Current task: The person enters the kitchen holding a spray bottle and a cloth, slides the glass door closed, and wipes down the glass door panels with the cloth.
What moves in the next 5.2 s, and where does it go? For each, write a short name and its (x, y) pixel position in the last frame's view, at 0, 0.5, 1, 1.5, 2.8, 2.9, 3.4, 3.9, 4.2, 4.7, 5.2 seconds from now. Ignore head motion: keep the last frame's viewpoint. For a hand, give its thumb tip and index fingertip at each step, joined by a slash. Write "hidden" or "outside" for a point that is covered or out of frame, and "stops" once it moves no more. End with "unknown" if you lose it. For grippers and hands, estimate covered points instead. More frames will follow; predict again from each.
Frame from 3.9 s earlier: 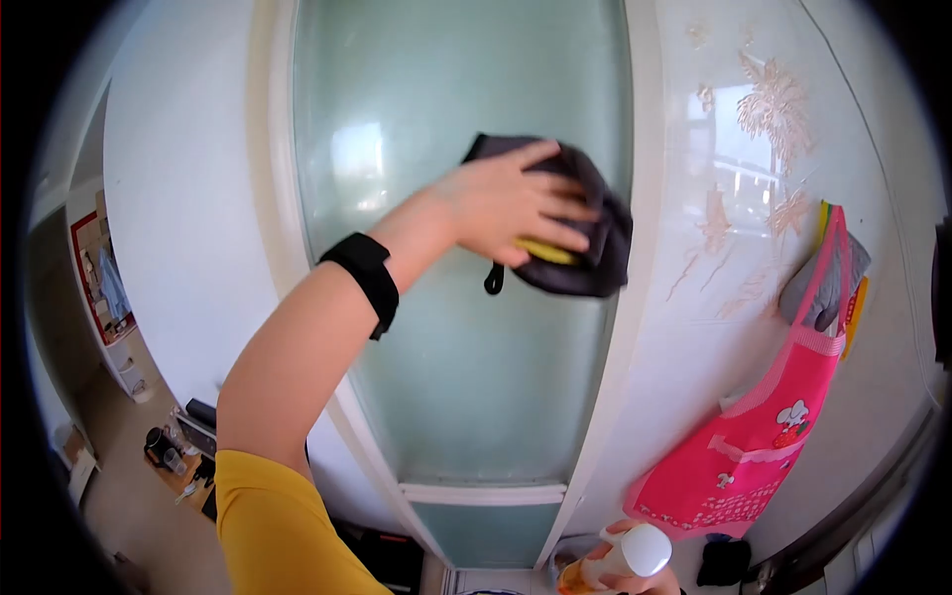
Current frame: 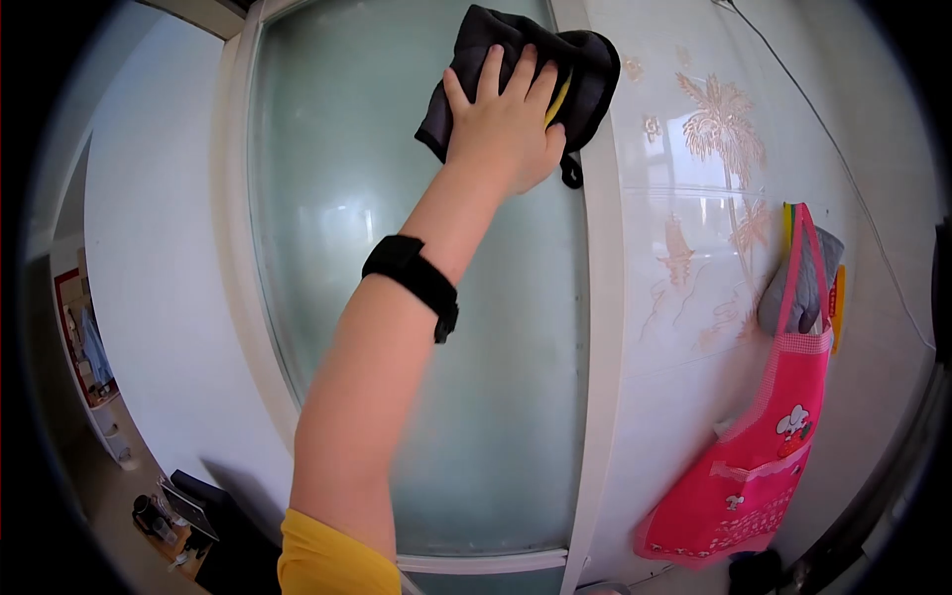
gray and yellow cleaning cloth: (521, 89) (527, 417) (295, 244) (371, 494) outside outside (436, 578) (468, 573) (518, 557) (520, 578) (494, 551)
spray bottle with white top and orange liquid: hidden outside outside outside outside outside outside outside outside outside (603, 594)
left hand: (549, 122)/(548, 62) (538, 443)/(559, 416) (331, 254)/(291, 210) (397, 503)/(380, 486) outside outside (450, 569)/(423, 570) (492, 565)/(466, 566) (543, 553)/(532, 552) (543, 577)/(530, 571) (525, 548)/(501, 545)
right hand: outside outside outside outside outside outside outside outside outside outside/(588, 590) (614, 594)/(594, 574)

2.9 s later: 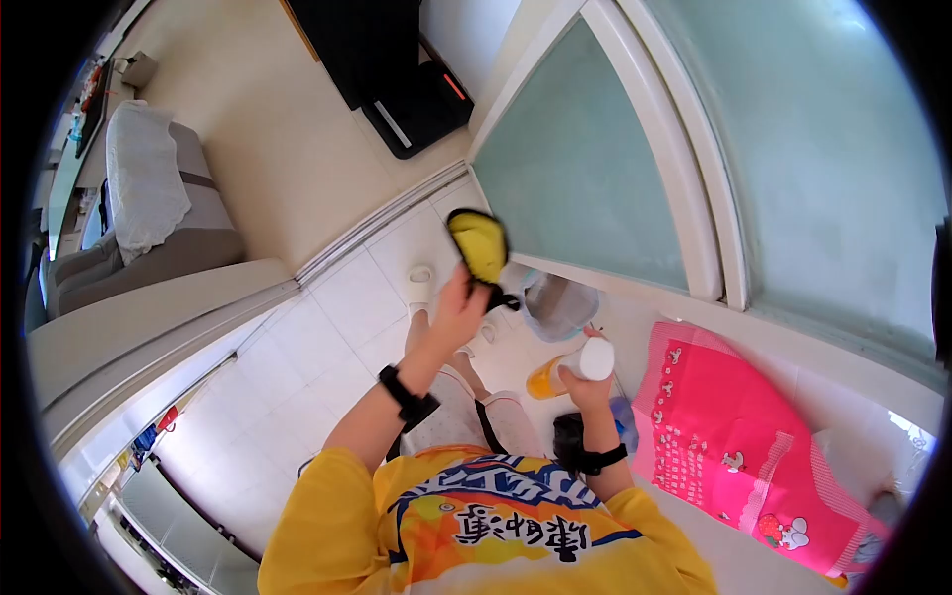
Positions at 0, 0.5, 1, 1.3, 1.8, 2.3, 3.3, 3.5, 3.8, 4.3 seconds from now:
gray and yellow cleaning cloth: (479, 253) (608, 92) (624, 137) (680, 203) (624, 210) (709, 170) (644, 144) (641, 142) (603, 110) (538, 111)
spray bottle with white top and orange liquid: (570, 370) (587, 394) (573, 389) (581, 388) (649, 379) (669, 367) (645, 366) (627, 350) stops
left hand: (484, 288)/(486, 268) (643, 108)/(610, 66) (657, 168)/(639, 129) (707, 243)/(702, 225) (637, 242)/(640, 220) (730, 222)/(735, 184) (682, 183)/(673, 144) (674, 185)/(671, 151) (633, 146)/(624, 110) (563, 115)/(545, 97)
right hand: (561, 369)/(588, 334) (586, 396)/(620, 367) (557, 393)/(592, 360) (559, 392)/(591, 359) (655, 403)/(701, 366) (671, 386)/(705, 347) (640, 392)/(665, 354) (628, 376)/(652, 329) (619, 359)/(629, 334) (619, 362)/(626, 339)

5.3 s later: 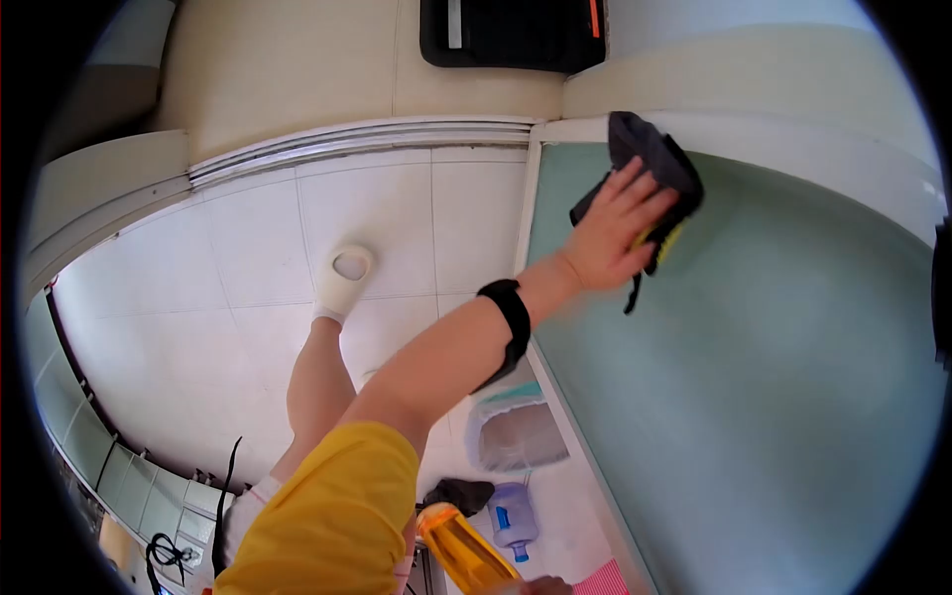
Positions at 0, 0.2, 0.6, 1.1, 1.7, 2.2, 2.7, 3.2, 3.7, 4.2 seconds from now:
gray and yellow cleaning cloth: (643, 181) (584, 167) (545, 167) (537, 310) (663, 450) (581, 219) (563, 322) (551, 261) (773, 385) (617, 339)
spray bottle with white top and orange liquid: (479, 562) (456, 519) (458, 494) (478, 545) outside (487, 587) (510, 590) (504, 579) outside outside
left hand: (651, 250)/(670, 193) (587, 208)/(597, 164) (552, 191)/(550, 153) (555, 326)/(552, 300) (696, 487)/(672, 434) (609, 244)/(614, 223) (563, 302)/(581, 308) (559, 260)/(555, 248) (755, 466)/(790, 425) (642, 369)/(647, 340)
right hand: (520, 586)/(532, 567) (522, 524)/(533, 509) (522, 495)/(534, 484) (524, 536)/(541, 522) outside (528, 577)/(552, 561) (543, 580)/(566, 561) (534, 570)/(558, 550) outside/(556, 575) outside

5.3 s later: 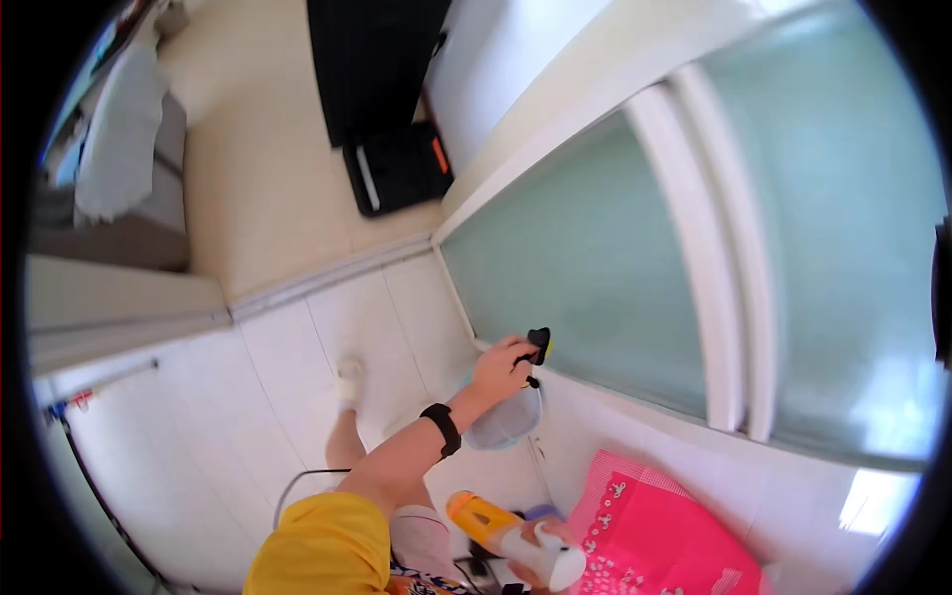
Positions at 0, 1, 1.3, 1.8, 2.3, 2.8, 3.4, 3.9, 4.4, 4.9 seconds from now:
gray and yellow cleaning cloth: (534, 350) (406, 342) (117, 431) (95, 458) (99, 501) (223, 553) outside outside outside outside
spray bottle with white top and orange liquid: (513, 538) outside outside outside outside hidden hidden (526, 461) (509, 502) outside
white-framed frosted glass folding door: (840, 268) (866, 170) hidden hidden hidden hidden hidden hidden hidden hidden
left hand: (521, 359)/(536, 348) (396, 205)/(492, 192) (62, 382)/(82, 327) unknown
right hand: (511, 557)/(543, 522) outside/(590, 585) outside outside outside/(713, 554) unknown

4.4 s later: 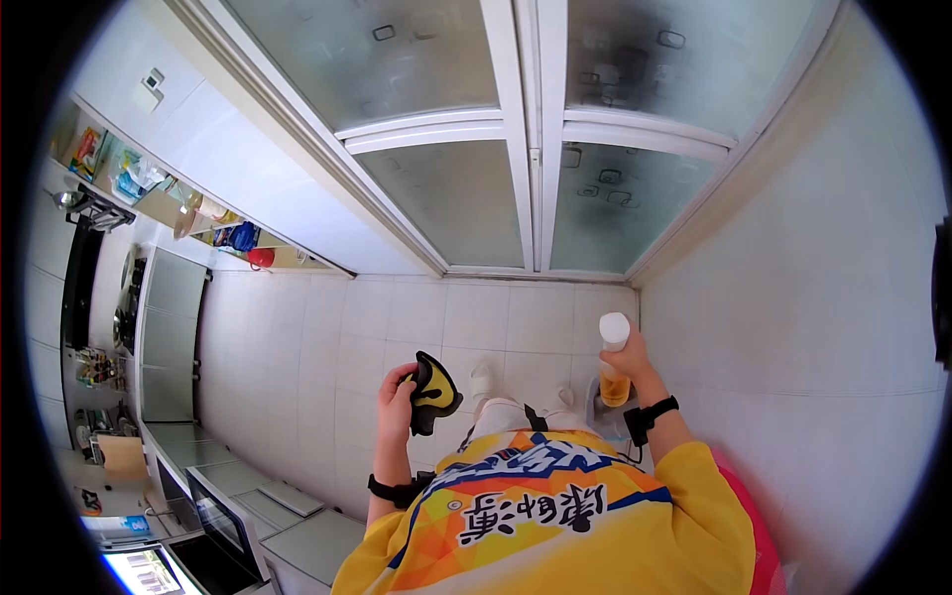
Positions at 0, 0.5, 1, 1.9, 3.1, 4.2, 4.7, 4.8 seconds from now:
gray and yellow cleaning cloth: (431, 391) (386, 364) (286, 57) outside outside (324, 25) hidden hidden
spray bottle with white top and orange liquid: (614, 360) (539, 308) (493, 318) (546, 292) (645, 200) outside (500, 34) (533, 40)
left hand: (411, 385)/(417, 367) (392, 348)/(374, 329) (298, 89)/(282, 68) outside outside (327, 62)/(322, 33) unknown
right hand: (603, 350)/(613, 316) (527, 312)/(539, 269) (484, 319)/(508, 286) (540, 293)/(567, 260) (620, 217)/(629, 187) outside (495, 38)/outside (524, 44)/outside

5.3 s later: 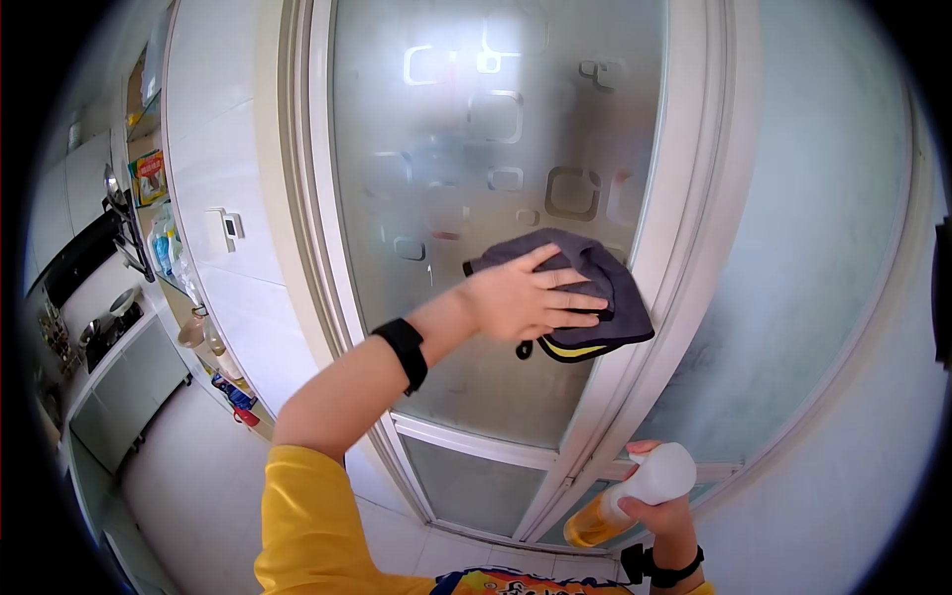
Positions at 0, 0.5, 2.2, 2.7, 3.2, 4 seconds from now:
gray and yellow cleaning cloth: (568, 295) (385, 73) hidden (534, 339) (525, 346) (533, 350)
spray bottle with white top and orange liquid: (628, 498) (649, 517) hidden (766, 464) (903, 411) outside
left hand: (550, 324)/(593, 313) (403, 85)/(388, 42) unknown
right hand: (623, 503)/(642, 452) (643, 522)/(665, 475) unknown

